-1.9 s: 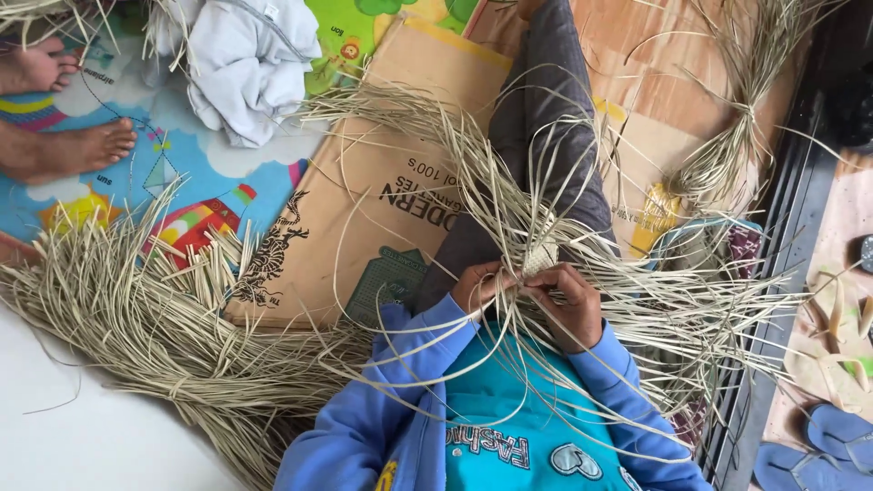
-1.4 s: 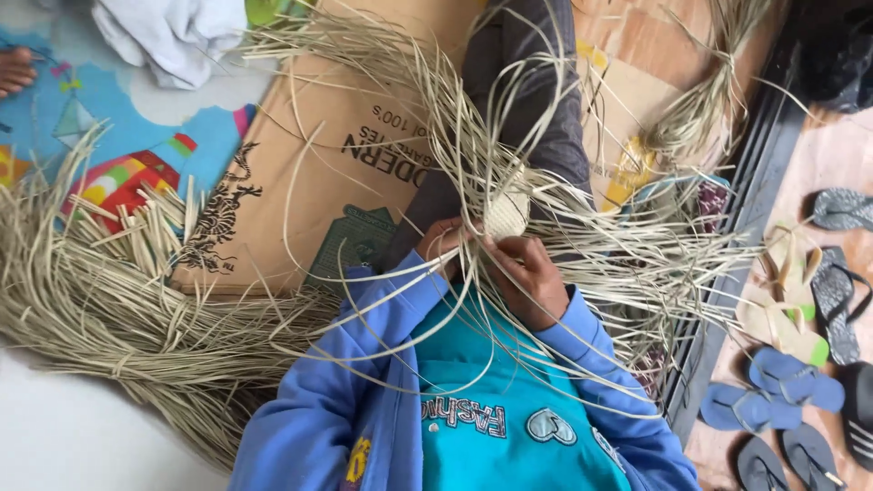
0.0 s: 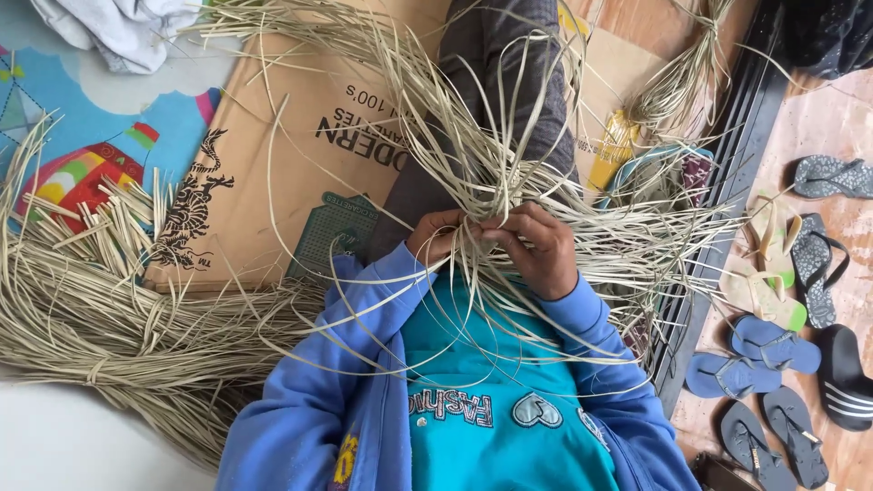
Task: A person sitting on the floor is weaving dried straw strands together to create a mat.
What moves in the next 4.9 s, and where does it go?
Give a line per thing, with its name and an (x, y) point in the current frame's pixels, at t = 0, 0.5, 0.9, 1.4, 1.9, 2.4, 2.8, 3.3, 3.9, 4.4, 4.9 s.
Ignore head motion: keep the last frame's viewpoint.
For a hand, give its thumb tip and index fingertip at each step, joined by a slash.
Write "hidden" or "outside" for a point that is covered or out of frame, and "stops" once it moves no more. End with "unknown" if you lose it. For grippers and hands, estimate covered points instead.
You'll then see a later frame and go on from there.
left hand: (470, 231)/(476, 242) (464, 230)/(474, 236) (465, 224)/(468, 223) (470, 227)/(470, 230) (467, 224)/(467, 230) (467, 222)/(465, 230) (467, 222)/(463, 231) (470, 224)/(467, 228) (475, 228)/(472, 236) (468, 232)/(464, 236) (463, 226)/(462, 228)
right hand: (485, 233)/(489, 227) (482, 219)/(484, 216) (485, 221)/(491, 214) (491, 227)/(493, 224) (492, 228)/(493, 224) (493, 228)/(494, 224) (492, 228)/(494, 225) (488, 238)/(493, 225) (484, 238)/(492, 228) (480, 269)/(474, 262) (474, 237)/(487, 237)

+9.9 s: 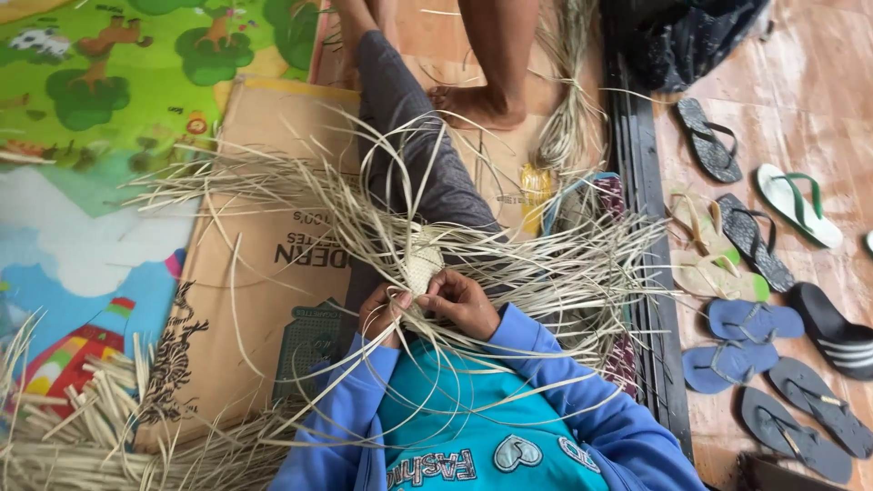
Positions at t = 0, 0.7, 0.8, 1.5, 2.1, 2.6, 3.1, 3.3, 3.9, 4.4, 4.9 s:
right hand: (420, 302)/(428, 295) (423, 302)/(432, 296) (422, 303)/(431, 297) (422, 303)/(431, 297) (423, 302)/(431, 298) (423, 302)/(432, 297) (421, 305)/(428, 298) (419, 312)/(427, 302) (431, 333)/(425, 325) (429, 329)/(427, 318) (434, 322)/(422, 312)

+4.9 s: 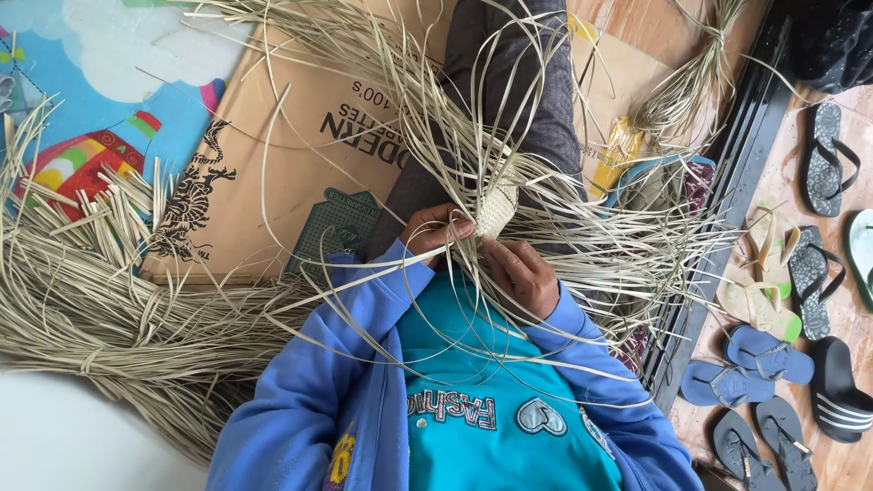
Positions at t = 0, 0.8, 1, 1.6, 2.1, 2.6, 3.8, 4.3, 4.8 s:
partly woven straw mat with loose strands: (494, 205) (498, 195) (496, 196) (489, 201) (472, 195) (472, 194) (473, 202) stops
left hand: (468, 223)/(461, 230) (467, 234)/(465, 229) (467, 228)/(467, 225) (462, 217)/(466, 226) (448, 213)/(442, 226) (435, 220)/(439, 206) (438, 221)/(440, 215) (444, 221)/(442, 218) (445, 219)/(442, 218)
right hand: (491, 256)/(484, 241) (468, 233)/(474, 219) (476, 235)/(484, 231) (605, 318)/(609, 311) (523, 230)/(515, 220) (503, 234)/(501, 214) stops

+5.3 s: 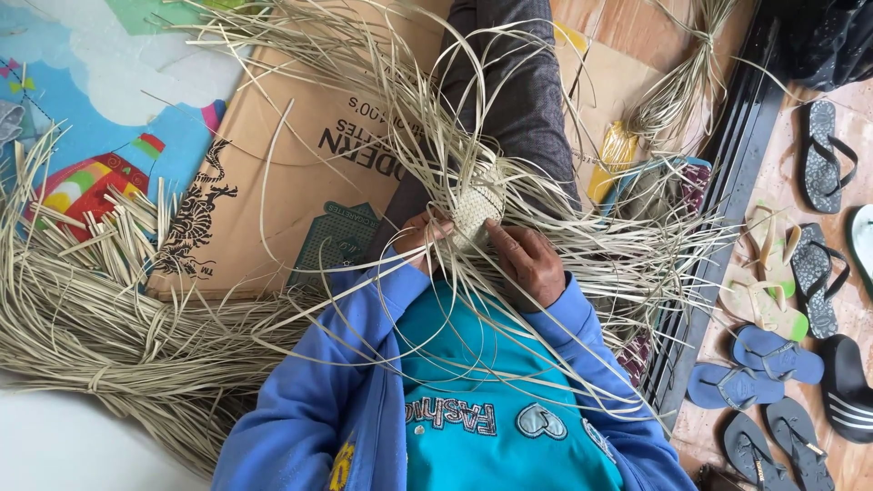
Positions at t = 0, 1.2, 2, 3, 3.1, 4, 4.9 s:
partly woven straw mat with loose strands: (476, 205) (483, 201) (479, 211) (481, 207) (482, 204) (489, 202) (498, 209)
left hand: (449, 224)/(441, 231) (458, 222)/(453, 228) (450, 230)/(447, 227) (455, 226)/(448, 230) (457, 224)/(449, 230) (462, 222)/(461, 227) (477, 234)/(471, 240)
right hand: (499, 242)/(486, 223) (499, 250)/(478, 229) (513, 234)/(506, 223) (506, 238)/(490, 223) (506, 238)/(491, 224) (502, 248)/(484, 231) (500, 245)/(495, 243)

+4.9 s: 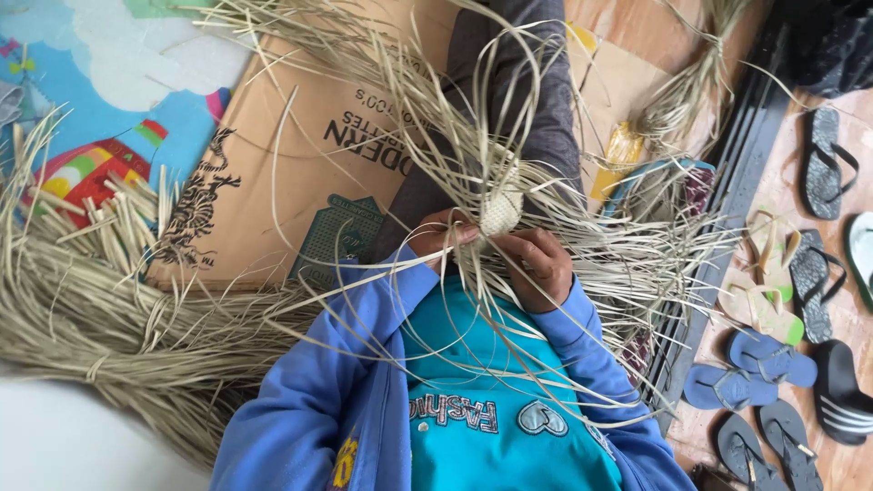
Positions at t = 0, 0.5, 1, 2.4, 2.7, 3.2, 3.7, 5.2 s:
right hand: (499, 242)/(495, 240) (518, 231)/(510, 224) (520, 234)/(505, 225) (509, 239)/(488, 230) (506, 240)/(483, 231) (500, 258)/(488, 226) (500, 259)/(489, 227) (470, 221)/(470, 219)

